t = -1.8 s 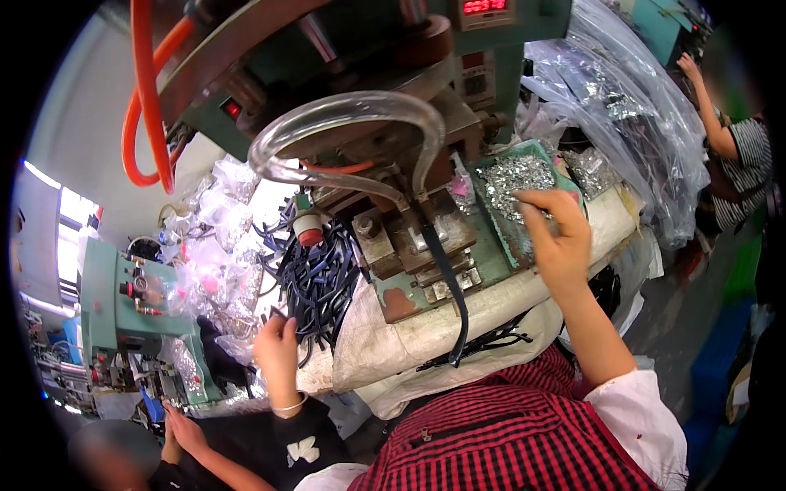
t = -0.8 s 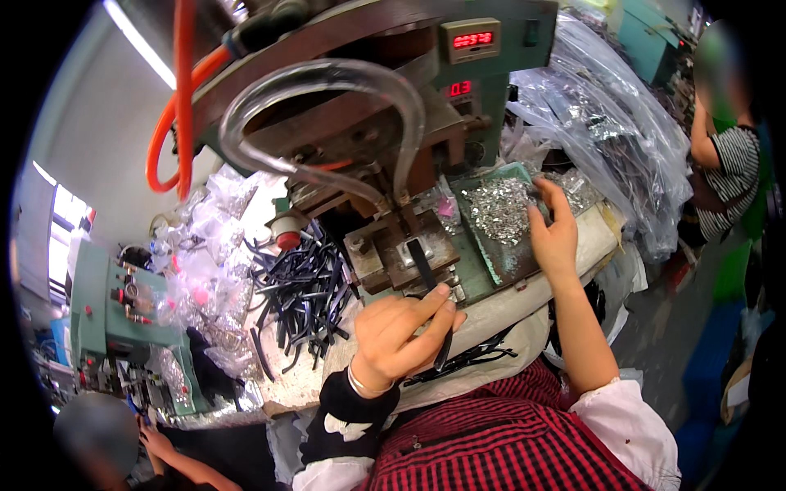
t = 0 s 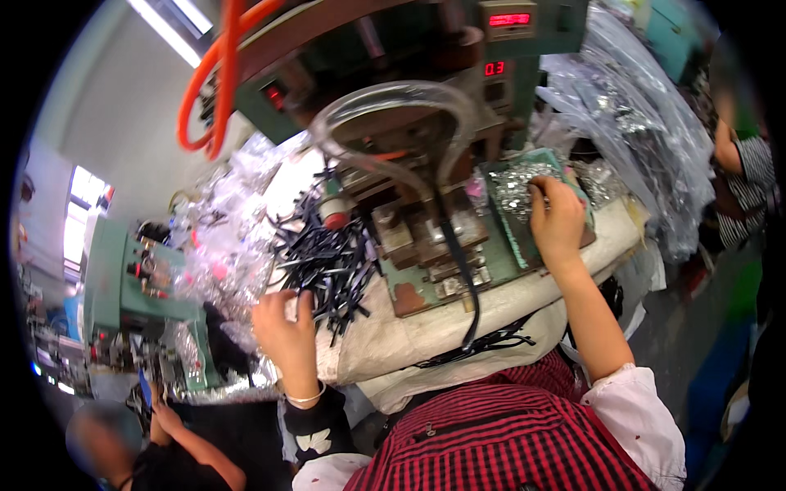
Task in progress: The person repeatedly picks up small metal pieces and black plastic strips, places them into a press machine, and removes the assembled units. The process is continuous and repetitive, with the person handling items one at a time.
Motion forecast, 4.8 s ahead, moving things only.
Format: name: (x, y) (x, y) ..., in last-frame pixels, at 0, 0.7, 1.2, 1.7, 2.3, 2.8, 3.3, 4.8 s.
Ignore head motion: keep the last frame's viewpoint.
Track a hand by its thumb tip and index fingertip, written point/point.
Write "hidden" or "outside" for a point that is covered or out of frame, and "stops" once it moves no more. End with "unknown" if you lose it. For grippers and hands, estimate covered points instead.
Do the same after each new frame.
black plastic strip: hidden (346, 277) (295, 271) (392, 316) (455, 254) (466, 273) (466, 273) hidden
left hand: (302, 298)/(292, 298) (332, 270)/(340, 267) (337, 245)/(338, 230) (416, 284)/(416, 278) (474, 296)/(476, 284) (374, 317)/(365, 313) (353, 279)/(345, 276) (472, 293)/(477, 289)
right hand: (536, 190)/(538, 186) (476, 209)/(474, 199) (458, 232)/(453, 190) (487, 241)/(465, 182) (549, 232)/(556, 227) (537, 210)/(538, 202) (508, 226)/(507, 213) (543, 193)/(546, 189)

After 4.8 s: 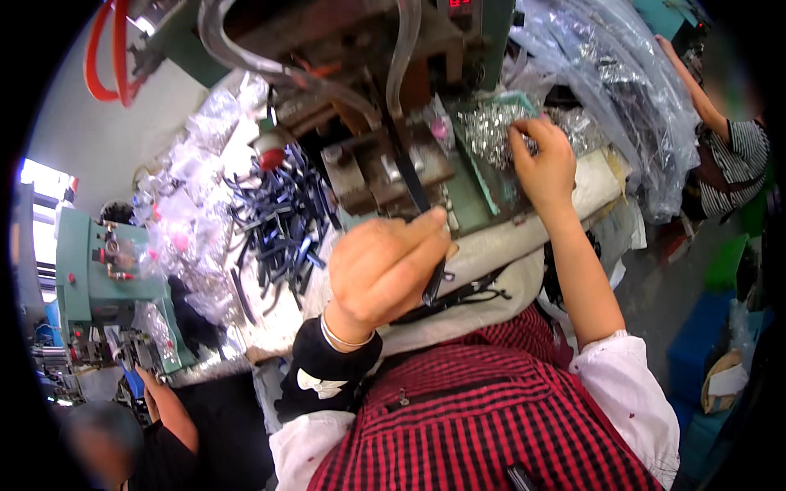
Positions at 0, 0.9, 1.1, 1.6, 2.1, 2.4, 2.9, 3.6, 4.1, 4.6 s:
black plastic strip: (418, 196) (395, 287) stops
black plastic strip: hidden hidden hidden (260, 264) (425, 196) (422, 203) (420, 219) (420, 219) hidden hidden
black plastic strip: hidden hidden hidden hidden hidden hidden hidden (268, 227) (405, 190) (416, 187)
small metal piece: hidden (525, 151) (446, 142) (403, 158) hidden hidden hidden hidden hidden hidden
left hand: (437, 240)/(441, 233) (288, 262)/(285, 259) (277, 224)/(267, 207) (267, 243)/(271, 237) (448, 224)/(447, 218) (412, 260)/(420, 243) (268, 260)/(264, 250) (284, 221)/(285, 219) (432, 223)/(433, 215) (430, 233)/(436, 217)
right hand: (516, 133)/(519, 129) (527, 160)/(526, 150) (465, 152)/(462, 135) (411, 168)/(414, 122) (546, 167)/(548, 137) (499, 154)/(506, 146) (511, 137)/(512, 137) (412, 152)/(421, 117) (478, 131)/(484, 85) (511, 170)/(516, 165)

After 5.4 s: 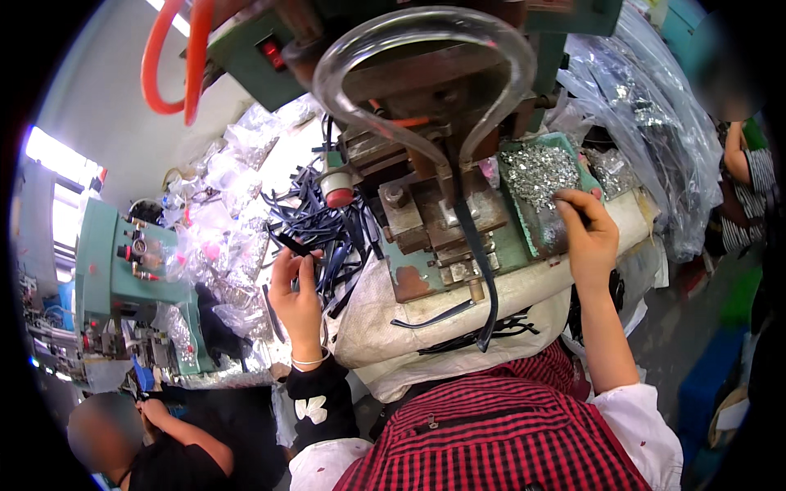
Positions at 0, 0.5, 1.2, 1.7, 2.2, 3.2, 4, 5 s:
black plastic strip: (292, 244) (339, 262) (446, 229) (424, 303) stops
translucent plastic strip: hidden hidden hidden hidden hidden (463, 245) (479, 269) (479, 269)
left hand: (311, 258)/(300, 242) (331, 250)/(334, 238) (478, 263)/(485, 256) (348, 284)/(344, 275) (313, 296)/(310, 295) (467, 286)/(476, 278) (321, 302)/(321, 293) (333, 248)/(329, 240)
right hand: (558, 206)/(557, 194) (457, 194)/(469, 153) (573, 190)/(571, 173) (554, 215)/(560, 213) (555, 199)/(557, 190) (487, 201)/(494, 147) (543, 213)/(549, 209) (467, 191)/(477, 156)

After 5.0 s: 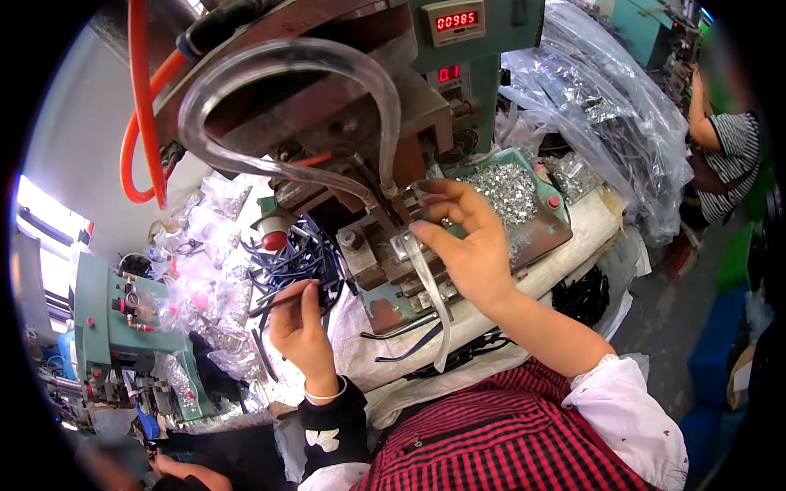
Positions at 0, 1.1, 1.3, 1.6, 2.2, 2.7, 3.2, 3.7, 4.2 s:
black plastic strip: (280, 302) (432, 288) (432, 288) (432, 288) (432, 288) (432, 288) hidden hidden hidden
black plastic strip: hidden hidden hidden hidden (271, 292) (358, 353) (240, 257) (244, 254) (419, 267)
small metal piece: hidden hidden hidden (513, 197) (409, 223) (397, 237) hidden hidden hidden
left hand: (309, 291)/(304, 283) (342, 333)/(342, 324) (252, 343)/(248, 343) (291, 347)/(287, 353) (293, 286)/(305, 284) (385, 304)/(371, 307) (282, 231)/(275, 221) (293, 229)/(285, 224) (439, 290)/(440, 289)
right hand: (419, 225)/(424, 190) (509, 214)/(514, 209) (513, 203)/(518, 201) (520, 205)/(520, 198) (416, 229)/(424, 199) (404, 244)/(414, 196) (409, 235)/(417, 201) (407, 231)/(414, 197) (490, 194)/(492, 154)

